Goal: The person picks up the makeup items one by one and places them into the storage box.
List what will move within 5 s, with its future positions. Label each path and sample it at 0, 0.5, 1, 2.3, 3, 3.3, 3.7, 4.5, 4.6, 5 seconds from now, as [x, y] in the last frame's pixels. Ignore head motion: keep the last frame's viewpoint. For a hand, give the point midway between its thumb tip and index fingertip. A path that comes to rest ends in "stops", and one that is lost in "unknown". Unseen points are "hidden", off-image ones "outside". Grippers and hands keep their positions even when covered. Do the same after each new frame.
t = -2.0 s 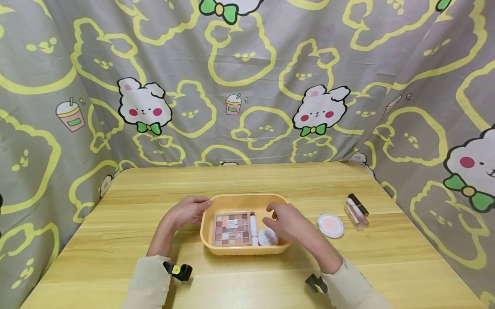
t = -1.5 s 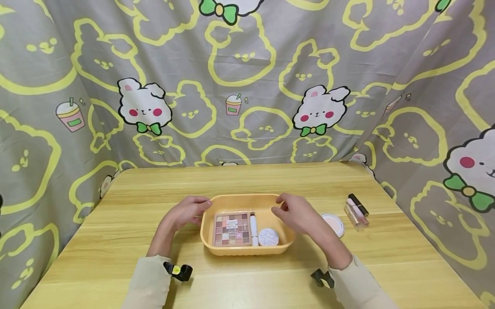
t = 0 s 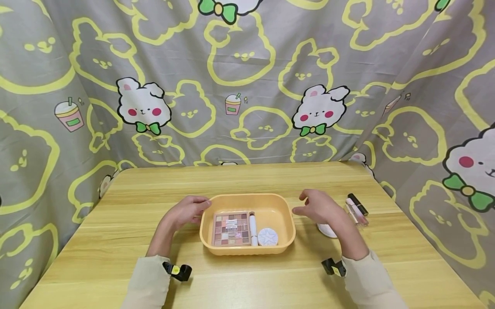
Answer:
round white compact with pink powder: [327, 229] [327, 229] [327, 229] [330, 228] [329, 227] [327, 225] [322, 218] [316, 207] [316, 206] [310, 204]
right hand: [298, 207] [303, 208] [314, 212] [325, 221] [322, 221] [322, 220] [325, 214] [326, 203] [325, 202] [317, 198]

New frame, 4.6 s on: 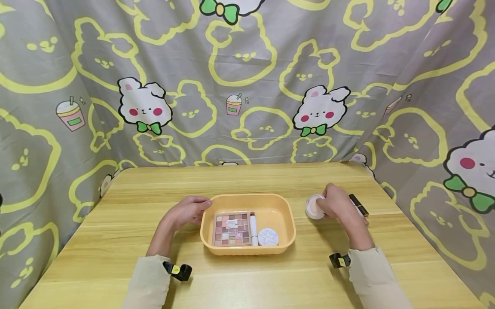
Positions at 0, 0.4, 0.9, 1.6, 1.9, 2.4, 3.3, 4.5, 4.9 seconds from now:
round white compact with pink powder: [316, 207] [311, 204] [309, 203] [308, 196] [307, 195] [305, 194] [289, 198] [270, 211] [267, 214]
right hand: [325, 203] [317, 198] [314, 196] [313, 188] [312, 187] [310, 186] [294, 190] [272, 204] [268, 207]

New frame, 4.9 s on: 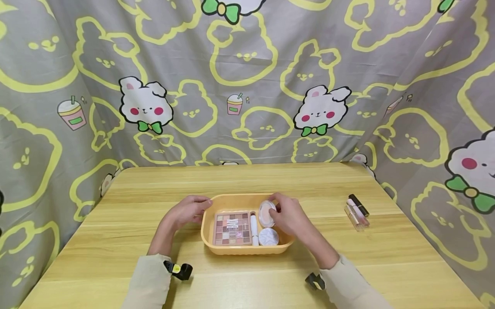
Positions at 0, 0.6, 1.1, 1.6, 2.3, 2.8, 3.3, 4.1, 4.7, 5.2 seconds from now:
right hand: [269, 207] [273, 210] [274, 211] [273, 211] [271, 214] [269, 211] [272, 199] [315, 178] [335, 189] [346, 199]

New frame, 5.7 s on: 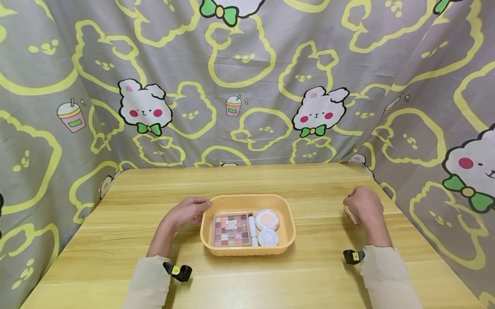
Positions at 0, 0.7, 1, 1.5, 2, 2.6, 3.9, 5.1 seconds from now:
rose-gold lipstick tube: [351, 216] [351, 216] [351, 216] [351, 218] [349, 217] [345, 217] [331, 205] [314, 195]
right hand: [353, 206] [355, 213] [354, 212] [354, 214] [355, 216] [351, 216] [335, 200] [315, 190]

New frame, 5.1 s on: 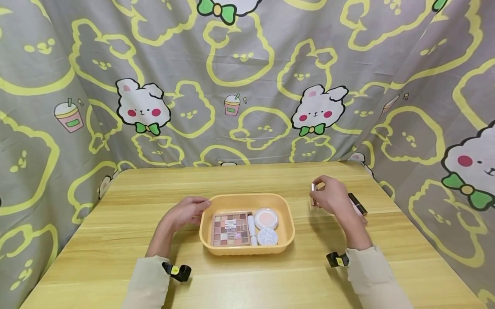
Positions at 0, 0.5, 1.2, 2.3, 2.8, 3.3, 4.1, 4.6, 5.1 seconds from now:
rose-gold lipstick tube: [313, 194] [305, 196] [295, 197] [275, 219] hidden hidden hidden [280, 231] [280, 231]
right hand: [314, 189] [306, 190] [295, 191] [274, 218] [274, 224] [275, 223] [276, 228] [273, 213] [280, 199]

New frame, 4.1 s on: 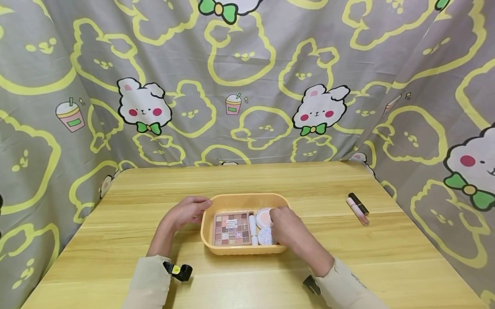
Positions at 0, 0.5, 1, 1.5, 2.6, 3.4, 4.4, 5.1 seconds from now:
right hand: [277, 228] [274, 213] [281, 199] [285, 197] [298, 189] [320, 180] [335, 183] [338, 191]

